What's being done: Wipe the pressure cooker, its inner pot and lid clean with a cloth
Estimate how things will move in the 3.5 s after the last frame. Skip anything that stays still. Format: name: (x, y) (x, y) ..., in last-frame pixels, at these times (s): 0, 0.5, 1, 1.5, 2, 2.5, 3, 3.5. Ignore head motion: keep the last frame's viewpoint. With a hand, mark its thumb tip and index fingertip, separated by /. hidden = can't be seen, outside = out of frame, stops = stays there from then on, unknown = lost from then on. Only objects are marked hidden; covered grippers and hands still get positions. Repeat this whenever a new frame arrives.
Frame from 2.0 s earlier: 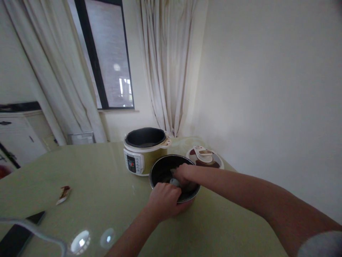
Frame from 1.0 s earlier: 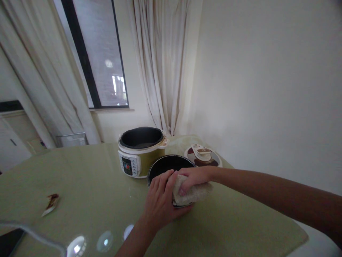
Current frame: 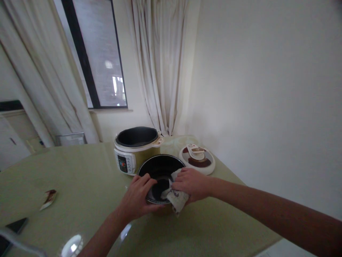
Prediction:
gold inner pot with black interior: (163, 183) (165, 182) (170, 180) (169, 177) (170, 176) (171, 175) (171, 177) (169, 179)
beige wiping cloth: (177, 193) (177, 195) (178, 196) (178, 192) (179, 190) (180, 188) (181, 190) (188, 184)
left hand: (162, 204)/(157, 186) (158, 202)/(153, 194) (163, 205)/(154, 189) (159, 199)/(154, 189) (158, 195)/(156, 187) (162, 196)/(160, 187) (163, 200)/(162, 191) (163, 207)/(162, 194)
right hand: (181, 202)/(175, 191) (180, 206)/(178, 190) (180, 205)/(180, 189) (179, 201)/(179, 186) (180, 199)/(180, 183) (180, 198)/(181, 182) (182, 201)/(182, 185) (193, 189)/(185, 185)

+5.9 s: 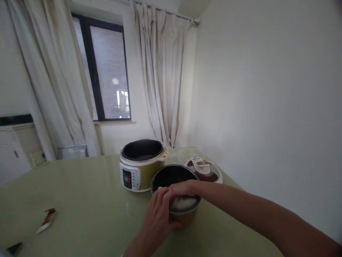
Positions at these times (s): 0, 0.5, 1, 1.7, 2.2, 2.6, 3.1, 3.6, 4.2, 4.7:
beige wiping cloth: (182, 202) (179, 197) (187, 206) (170, 173) (189, 205) (180, 173) (183, 199) (185, 201) (185, 204) (190, 201)
left hand: (174, 222)/(173, 194) (170, 218)/(161, 182) (164, 213)/(161, 180) (179, 227)/(174, 216) (181, 221)/(173, 213) (180, 223)/(171, 212) (179, 223)/(170, 212) (172, 214)/(166, 184) (173, 216)/(161, 183) (180, 213)/(186, 196)
right hand: (165, 206)/(167, 208) (174, 196)/(167, 194) (172, 212)/(173, 202) (172, 195)/(172, 197) (174, 210)/(176, 204) (171, 193)/(173, 195) (178, 201)/(179, 200) (171, 205)/(168, 201) (188, 217)/(175, 197) (175, 186)/(176, 195)

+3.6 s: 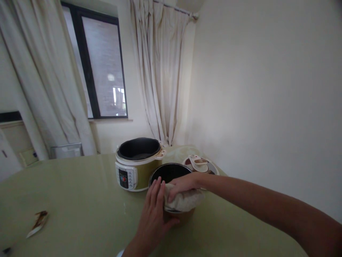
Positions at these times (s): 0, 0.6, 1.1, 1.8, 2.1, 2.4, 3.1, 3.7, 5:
gold inner pot with black interior: (173, 192) (175, 191) (175, 193) (177, 195) (176, 195) (175, 194) (176, 195) (175, 198) (176, 200)
beige wiping cloth: (183, 200) (183, 203) (188, 199) (179, 215) (176, 218) (187, 212) (175, 218) (174, 222) (198, 196)
left hand: (170, 212)/(164, 183) (171, 214)/(159, 182) (178, 212)/(185, 195) (162, 214)/(170, 195) (160, 214)/(159, 207) (164, 220)/(163, 206) (167, 225)/(166, 218) (169, 227)/(166, 219) (179, 239)/(172, 222)
right hand: (169, 204)/(166, 200) (186, 216)/(173, 196) (173, 184)/(174, 194) (173, 214)/(176, 205) (185, 228)/(173, 203) (191, 218)/(187, 202) (179, 232)/(181, 209) (179, 234)/(182, 212) (205, 192)/(194, 196)

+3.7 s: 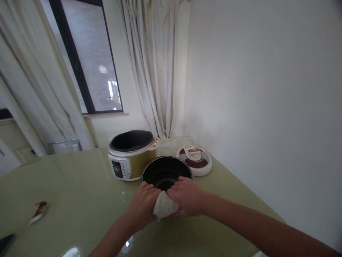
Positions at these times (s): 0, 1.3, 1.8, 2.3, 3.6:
beige wiping cloth: (165, 205) (188, 182) (156, 174) (172, 190) (185, 179)
left hand: (161, 210)/(158, 203) (170, 219)/(163, 206) (173, 220)/(163, 207) (169, 210)/(163, 179) (168, 193)/(162, 205)
right hand: (169, 215)/(173, 196) (194, 178)/(185, 182) (165, 180)/(165, 184) (158, 190)/(155, 191) (182, 173)/(182, 157)

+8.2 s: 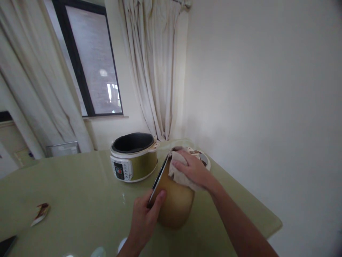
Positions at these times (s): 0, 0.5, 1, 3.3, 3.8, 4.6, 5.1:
gold inner pot with black interior: (172, 191) (172, 166) (183, 158) (184, 183) (175, 168) (169, 179) (169, 183)
beige wiping cloth: (182, 171) (192, 189) (195, 189) (195, 148) (204, 180) (192, 194) (204, 176)
left hand: (163, 192)/(159, 208) (155, 163)/(161, 163) (175, 167)/(179, 170) (172, 187)/(169, 202) (162, 167)/(168, 168) (181, 198)/(179, 203) (185, 206)/(177, 208)
right hand: (174, 163)/(173, 155) (193, 165)/(180, 161) (190, 188)/(185, 177) (188, 144)/(184, 144) (201, 165)/(187, 162) (191, 192)/(194, 177) (198, 177)/(197, 161)

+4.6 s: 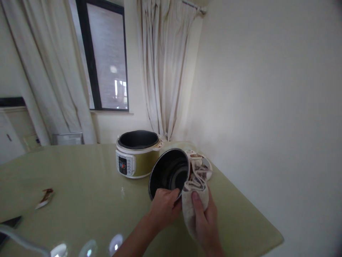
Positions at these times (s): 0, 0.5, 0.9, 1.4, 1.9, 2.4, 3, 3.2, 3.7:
gold inner pot with black interior: (171, 178) (171, 183) (171, 185) (170, 183) (168, 185) (167, 187) (167, 185) (169, 186) (170, 183)
beige wiping cloth: (194, 196) (208, 180) (184, 196) (181, 197) (182, 196) (174, 205) (172, 202) (163, 204) (165, 199)
left hand: (182, 199)/(179, 204) (185, 208)/(177, 208) (176, 211)/(170, 206) (169, 205)/(167, 202) (161, 206)/(157, 201) (161, 211)/(155, 203) (153, 202)/(157, 198) (157, 209)/(156, 201) (157, 205)/(159, 199)
right hand: (194, 195)/(197, 179) (203, 180)/(202, 164) (184, 211)/(173, 196) (185, 214)/(179, 190) (186, 209)/(181, 190) (179, 219)/(172, 199) (174, 213)/(174, 193) (164, 220)/(168, 197) (163, 217)/(168, 194)

